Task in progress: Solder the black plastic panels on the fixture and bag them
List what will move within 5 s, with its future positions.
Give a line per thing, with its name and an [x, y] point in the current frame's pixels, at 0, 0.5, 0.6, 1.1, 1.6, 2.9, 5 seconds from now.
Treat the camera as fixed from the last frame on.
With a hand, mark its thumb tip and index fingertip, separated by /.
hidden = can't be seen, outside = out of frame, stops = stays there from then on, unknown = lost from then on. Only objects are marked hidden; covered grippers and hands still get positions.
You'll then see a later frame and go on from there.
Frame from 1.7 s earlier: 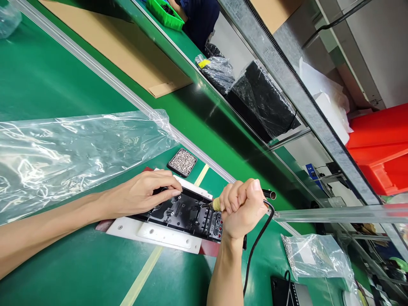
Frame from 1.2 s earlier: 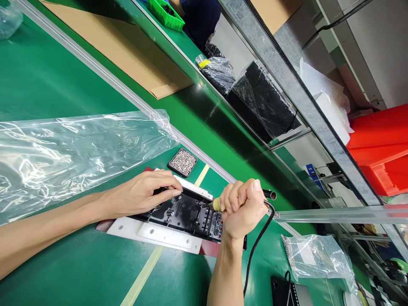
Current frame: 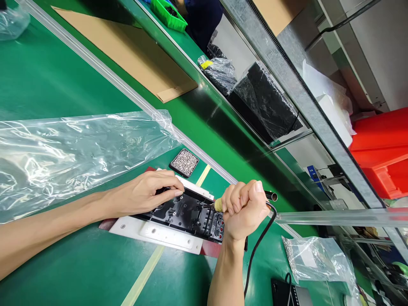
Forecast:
yellow-handled soldering iron: [223, 205] [223, 205] [223, 205] [223, 206] [224, 207] [243, 212] [295, 210]
black plastic panel: [187, 214] [187, 214] [187, 214] [188, 215] [187, 216] [189, 215] [161, 198]
left hand: [180, 191]/[181, 195] [180, 191]/[181, 196] [180, 191]/[181, 196] [180, 190]/[181, 195] [180, 190]/[181, 195] [180, 191]/[181, 195] [52, 194]/[131, 212]
right hand: [256, 180]/[243, 207] [257, 181]/[244, 208] [256, 181]/[244, 208] [255, 180]/[244, 210] [255, 181]/[243, 209] [288, 189]/[269, 217] [314, 211]/[309, 210]

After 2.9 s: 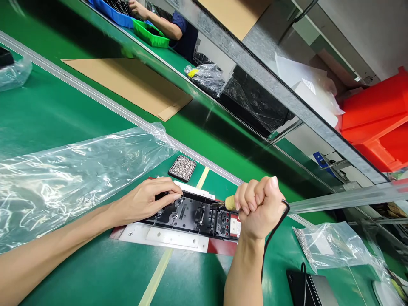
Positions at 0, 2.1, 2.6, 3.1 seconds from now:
yellow-handled soldering iron: [235, 203] [296, 197] [289, 197] [289, 196]
black plastic panel: [190, 215] [156, 200] [141, 210] [123, 218]
left hand: [178, 194]/[181, 199] [62, 206]/[130, 216] [51, 215]/[86, 240] [25, 225]/[53, 253]
right hand: [272, 175]/[259, 204] [313, 195]/[310, 195] [298, 197]/[296, 192] [269, 202]/[285, 201]

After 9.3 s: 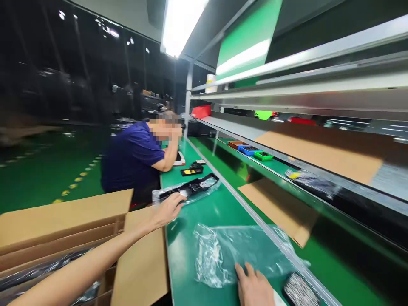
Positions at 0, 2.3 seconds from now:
black plastic panel: [189, 189] [205, 234]
clear plastic bag: [189, 196] [206, 245]
left hand: [180, 205]/[184, 203] [207, 259]/[209, 261]

